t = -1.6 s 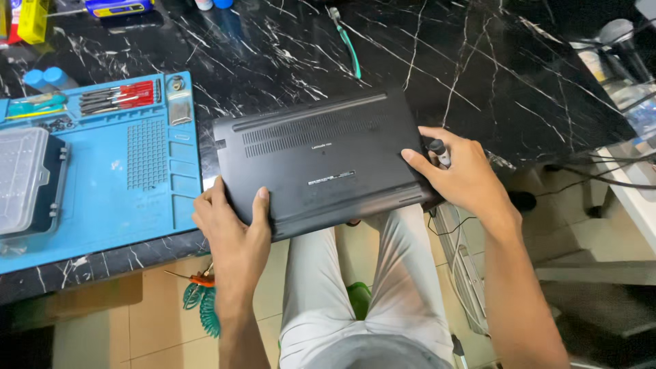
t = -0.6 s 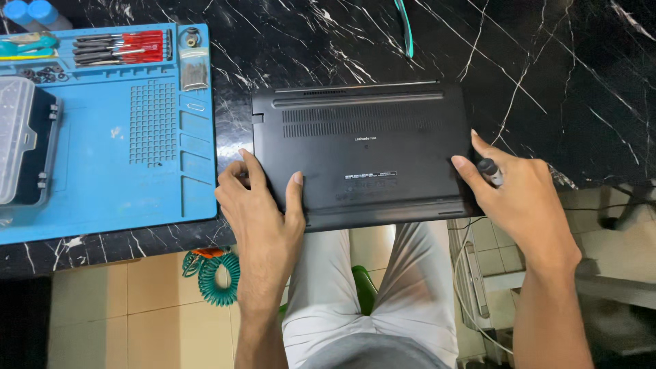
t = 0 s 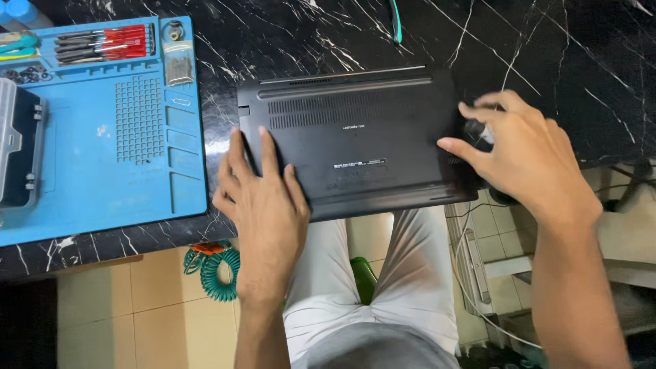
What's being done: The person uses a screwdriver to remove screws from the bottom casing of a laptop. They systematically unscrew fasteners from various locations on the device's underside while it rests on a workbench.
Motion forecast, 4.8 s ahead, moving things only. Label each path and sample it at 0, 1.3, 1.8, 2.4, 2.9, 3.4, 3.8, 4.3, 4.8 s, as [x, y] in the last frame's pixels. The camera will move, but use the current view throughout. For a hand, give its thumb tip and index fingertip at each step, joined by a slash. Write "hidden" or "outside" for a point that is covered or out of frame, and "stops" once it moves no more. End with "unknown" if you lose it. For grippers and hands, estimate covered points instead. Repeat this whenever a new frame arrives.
black and gray precision screwdriver with yellow tip: [482, 133] [411, 98] [436, 77] [419, 95] [400, 87] [373, 86] [380, 87] [372, 90] [368, 89]
left hand: [285, 170]/[264, 132] [388, 217]/[333, 120] [379, 166]/[339, 109] [379, 165]/[342, 116] [378, 166]/[342, 119] [377, 167]/[340, 120] [378, 167]/[341, 121] [379, 166]/[334, 109] [380, 167]/[334, 113]
right hand: [445, 146]/[467, 109] [400, 96]/[403, 65] [427, 76]/[443, 60] [416, 87]/[428, 82] [380, 88]/[390, 70] [338, 92]/[370, 75] [342, 106]/[381, 78] [362, 122]/[365, 80] [364, 116]/[362, 85]

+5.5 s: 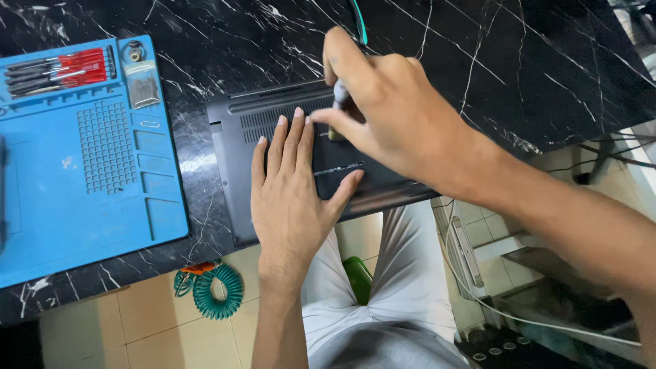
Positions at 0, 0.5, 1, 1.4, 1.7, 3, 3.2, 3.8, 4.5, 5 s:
left hand: [359, 170]/[308, 120] [359, 169]/[308, 119] [359, 168]/[307, 119] [360, 169]/[309, 117] [359, 169]/[308, 118] [371, 213]/[314, 153] [369, 217]/[312, 153] [271, 114]/[257, 77] [294, 116]/[303, 74] [297, 118]/[306, 79]
right hand: [315, 121]/[337, 79] [324, 132]/[315, 88] [314, 117]/[345, 77] [328, 126]/[319, 91] [334, 124]/[337, 88] [348, 121]/[334, 93] [332, 124]/[340, 79] [315, 112]/[337, 70] [329, 117]/[314, 89] [331, 119]/[322, 94]

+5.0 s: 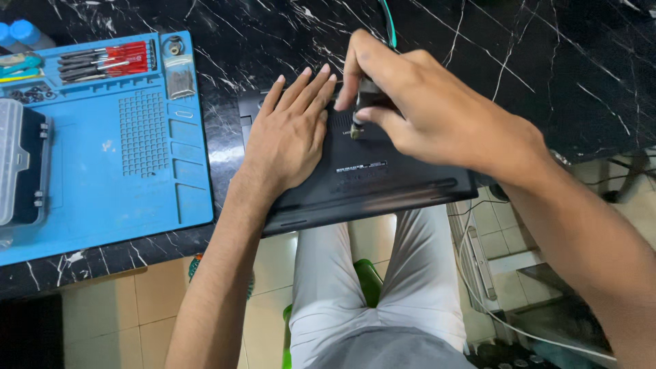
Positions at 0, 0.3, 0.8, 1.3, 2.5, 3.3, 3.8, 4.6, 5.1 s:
black laptop: [355, 153] [355, 153] [355, 153] [355, 153] [347, 151] [338, 144] [344, 148] [349, 150] [352, 149]
black and gray precision screwdriver with yellow tip: [365, 96] [376, 95] [376, 94] [378, 90] [358, 71] [245, 68] [259, 65] [266, 54] [260, 64]
left hand: [323, 116]/[335, 78] [353, 102]/[364, 70] [321, 69]/[320, 72] [302, 67]/[281, 80] [274, 136]/[234, 118] [273, 139]/[237, 160] [268, 142]/[231, 138] [257, 97]/[237, 127] [259, 103]/[244, 124]
right hand: [360, 118]/[353, 93] [353, 133]/[368, 87] [350, 126]/[364, 82] [371, 117]/[359, 87] [332, 81]/[342, 20] [252, 112]/[264, 91] [269, 120]/[272, 88] [261, 108]/[276, 94] [266, 111]/[280, 92]

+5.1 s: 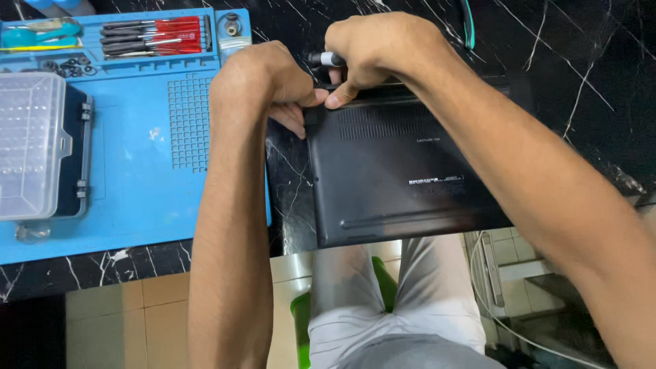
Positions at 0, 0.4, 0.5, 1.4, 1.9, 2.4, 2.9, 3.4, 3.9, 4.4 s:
black and gray precision screwdriver with yellow tip: [330, 59] [396, 51] [393, 57] [568, 136] [524, 143] [556, 141] outside [431, 42] [355, 24] [346, 26]
left hand: [323, 102]/[305, 123] [325, 94]/[298, 122] [321, 100]/[296, 63] [423, 184]/[355, 132] [437, 185]/[370, 132] [534, 229]/[521, 174] [551, 249]/[541, 195] [386, 155]/[339, 110] [385, 149]/[337, 116] [384, 152]/[339, 117]
right hand: [331, 111]/[346, 91] [387, 110]/[401, 83] [386, 114]/[403, 86] [528, 184]/[535, 119] [507, 190]/[533, 98] [539, 172]/[537, 109] outside [421, 40]/[459, 2] [345, 23]/outside [337, 27]/outside

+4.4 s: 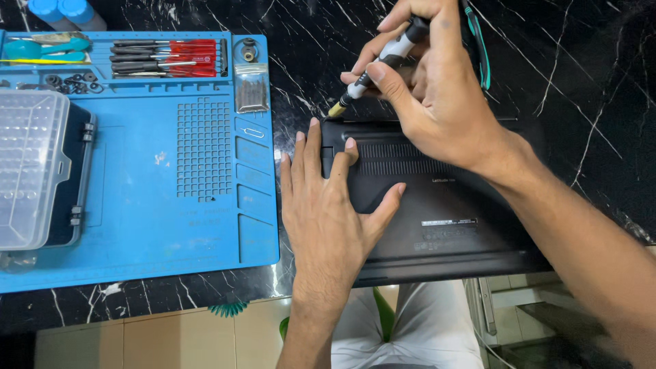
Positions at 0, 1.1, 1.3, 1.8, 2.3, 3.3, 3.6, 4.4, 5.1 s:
black and gray precision screwdriver with yellow tip: [377, 65] [334, 54] [334, 57] [343, 52] [343, 57] [340, 58] [348, 58] [329, 67] [555, 71]
right hand: [367, 64]/[390, 31] [311, 81]/[319, 53] [308, 82]/[322, 40] [314, 77]/[339, 33] [307, 83]/[345, 42] [303, 84]/[341, 43] [309, 79]/[350, 38] [318, 88]/[317, 56] [517, 69]/[589, 44]

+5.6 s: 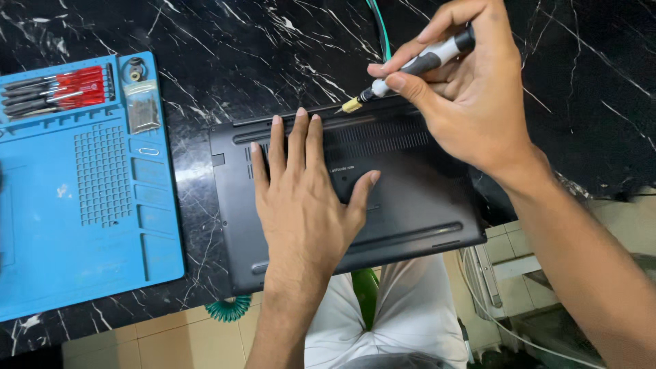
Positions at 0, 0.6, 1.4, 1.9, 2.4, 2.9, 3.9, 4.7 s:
black and gray precision screwdriver with yellow tip: [412, 69] [397, 71] [393, 70] [348, 55] [338, 56] [337, 61] [344, 52] [577, 58]
left hand: [375, 172]/[314, 117] [376, 176]/[318, 115] [376, 175]/[319, 114] [375, 174]/[317, 114] [377, 174]/[309, 113] [377, 173]/[309, 113] [378, 172]/[310, 113] [450, 146]/[452, 108]
right hand: [383, 74]/[429, 39] [365, 77]/[405, 45] [363, 78]/[401, 48] [332, 72]/[340, 48] [314, 82]/[322, 40] [309, 81]/[326, 46] [336, 70]/[334, 35] [570, 53]/[637, 24]

